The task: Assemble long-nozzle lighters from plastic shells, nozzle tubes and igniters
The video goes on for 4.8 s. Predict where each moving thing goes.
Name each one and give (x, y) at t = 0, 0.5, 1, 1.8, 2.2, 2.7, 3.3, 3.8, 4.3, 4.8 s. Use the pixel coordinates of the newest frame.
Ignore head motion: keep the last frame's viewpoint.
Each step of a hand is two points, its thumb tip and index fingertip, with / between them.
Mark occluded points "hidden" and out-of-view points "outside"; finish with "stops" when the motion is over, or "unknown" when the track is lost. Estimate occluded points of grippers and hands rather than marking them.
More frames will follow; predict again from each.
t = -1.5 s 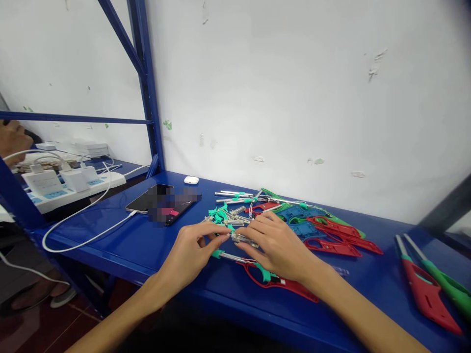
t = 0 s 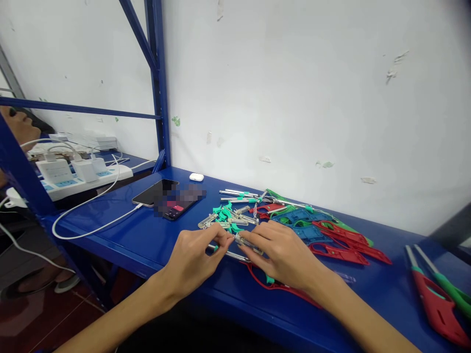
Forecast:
clear lighter fuel tank: (250, 245) (250, 243) (251, 244) (243, 251) (244, 248) (328, 280) (326, 299) stops
left hand: (228, 236)/(224, 246) (227, 235)/(212, 253) (227, 236)/(209, 253) (214, 238)/(218, 255) (219, 233)/(215, 253) (264, 249)/(277, 260) (283, 262)/(287, 281) (270, 261)/(283, 280) (279, 269)/(285, 280) (279, 268)/(286, 280)
right hand: (243, 247)/(239, 239) (244, 242)/(241, 237) (244, 241)/(242, 236) (237, 248)/(234, 246) (237, 243)/(233, 241) (318, 280)/(310, 268) (311, 296)/(302, 288) (310, 298)/(299, 284) (312, 294)/(301, 285) (312, 297)/(302, 288)

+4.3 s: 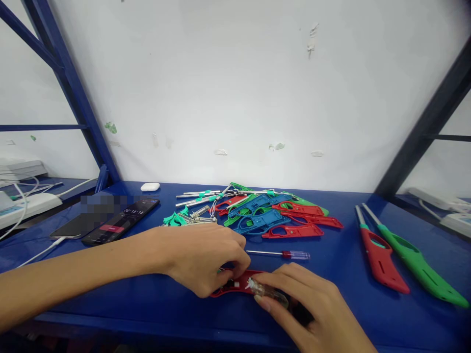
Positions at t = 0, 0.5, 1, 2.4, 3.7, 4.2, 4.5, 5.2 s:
clear lighter fuel tank: (274, 294) (273, 294) (272, 293) (255, 270) (255, 273) (255, 273) (254, 273) (251, 277)
left hand: (227, 275)/(232, 286) (228, 272)/(234, 286) (227, 254)/(228, 266) (226, 264)/(233, 269) (228, 266)/(235, 276) (227, 265)/(233, 268) (228, 266)/(234, 275) (228, 267)/(233, 277)
right hand: (260, 294)/(250, 286) (261, 296)/(251, 289) (260, 296)/(251, 288) (251, 270)/(244, 264) (257, 273)/(241, 264) (255, 273)/(243, 265) (254, 274)/(243, 265) (253, 276)/(241, 267)

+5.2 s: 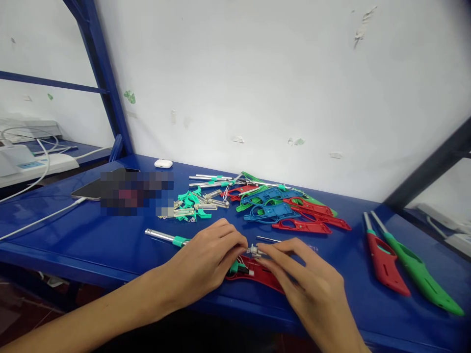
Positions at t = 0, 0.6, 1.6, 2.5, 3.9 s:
red lighter body with metal nozzle and green trigger: (236, 268) (236, 267) (237, 269) (243, 272) (245, 275)
clear lighter fuel tank: (266, 257) (266, 256) (266, 257) (269, 258) (267, 272)
left hand: (244, 246)/(247, 255) (241, 245)/(243, 253) (240, 245)/(244, 255) (248, 287)/(248, 254) (246, 282)/(248, 267)
right hand: (268, 257)/(256, 248) (269, 259)/(257, 247) (270, 260)/(257, 249) (264, 258)/(255, 244) (279, 270)/(260, 267)

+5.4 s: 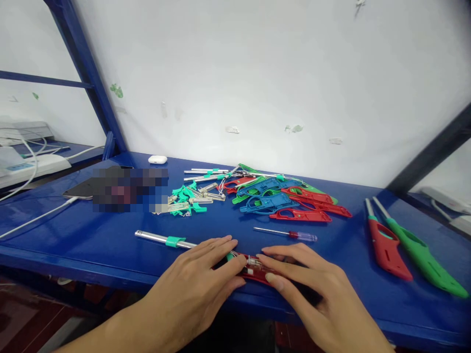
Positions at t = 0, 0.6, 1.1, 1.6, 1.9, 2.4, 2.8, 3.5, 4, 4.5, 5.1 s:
red lighter body with metal nozzle and green trigger: (241, 269) (234, 263) (237, 268) (232, 264) (231, 264) (232, 264) (232, 264) (234, 270) stops
left hand: (241, 276)/(246, 263) (225, 273)/(244, 268) (237, 276)/(249, 253) (213, 255)/(231, 254) (214, 245)/(227, 256) (214, 243)/(226, 256) (210, 245)/(223, 256) (226, 253)/(228, 266) (203, 258)/(232, 264) (203, 254)/(233, 261) (215, 257)/(228, 263)
right hand: (269, 276)/(253, 262) (264, 281)/(253, 259) (270, 284)/(255, 260) (273, 280)/(258, 256) (274, 281)/(258, 257) (273, 281)/(258, 257) (274, 282)/(258, 258) (272, 283)/(259, 258) (271, 283)/(257, 258) (262, 287)/(257, 242) (236, 283)/(233, 264)

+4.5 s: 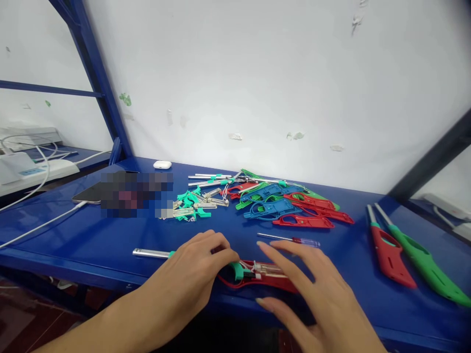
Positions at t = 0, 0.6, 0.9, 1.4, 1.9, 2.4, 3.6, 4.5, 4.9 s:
red plastic cover shell: (306, 222) (306, 222) (306, 222) (306, 222) (306, 222) (306, 222) (323, 218) (262, 251) (260, 262)
left hand: (209, 258)/(238, 266) (221, 261)/(233, 268) (221, 260)/(235, 265) (219, 259)/(237, 265) (220, 260)/(234, 265) (227, 277)/(230, 269) (226, 277)/(231, 268) (219, 272)/(233, 265) (213, 267)/(213, 252)
right hand: (267, 292)/(262, 247) (242, 287)/(238, 268) (243, 289)/(237, 268) (242, 287)/(238, 268) (243, 286)/(239, 269) (247, 287)/(240, 271) (331, 226)/(327, 227) (266, 258)/(257, 229) (268, 263)/(255, 242)

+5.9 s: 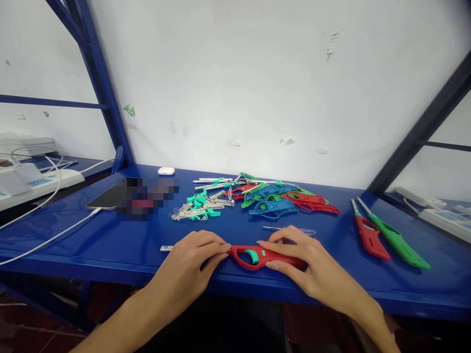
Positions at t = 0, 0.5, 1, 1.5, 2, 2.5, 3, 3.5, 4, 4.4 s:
red lighter body with metal nozzle and green trigger: (249, 259) (250, 257) (248, 251) (246, 256) (281, 222) (273, 227) (274, 230) (264, 236) stops
red plastic cover shell: (267, 255) (266, 253) (263, 249) (264, 259) (293, 240) (287, 245) (288, 247) (279, 258) stops
left hand: (225, 249)/(233, 252) (223, 248)/(234, 251) (210, 249)/(239, 240) (218, 243)/(235, 244) (255, 218)/(259, 212) (273, 217)/(274, 228) (269, 213)/(275, 226) (247, 190)/(248, 199) (263, 204)/(253, 214) (262, 204)/(253, 214)
right hand: (268, 263)/(255, 246) (269, 258)/(257, 247) (267, 257)/(258, 245) (261, 269)/(252, 254) (285, 233)/(279, 203) (288, 239)/(270, 211) (291, 245)/(268, 215) (280, 253)/(263, 218) (274, 250)/(268, 211) (270, 250)/(270, 211)

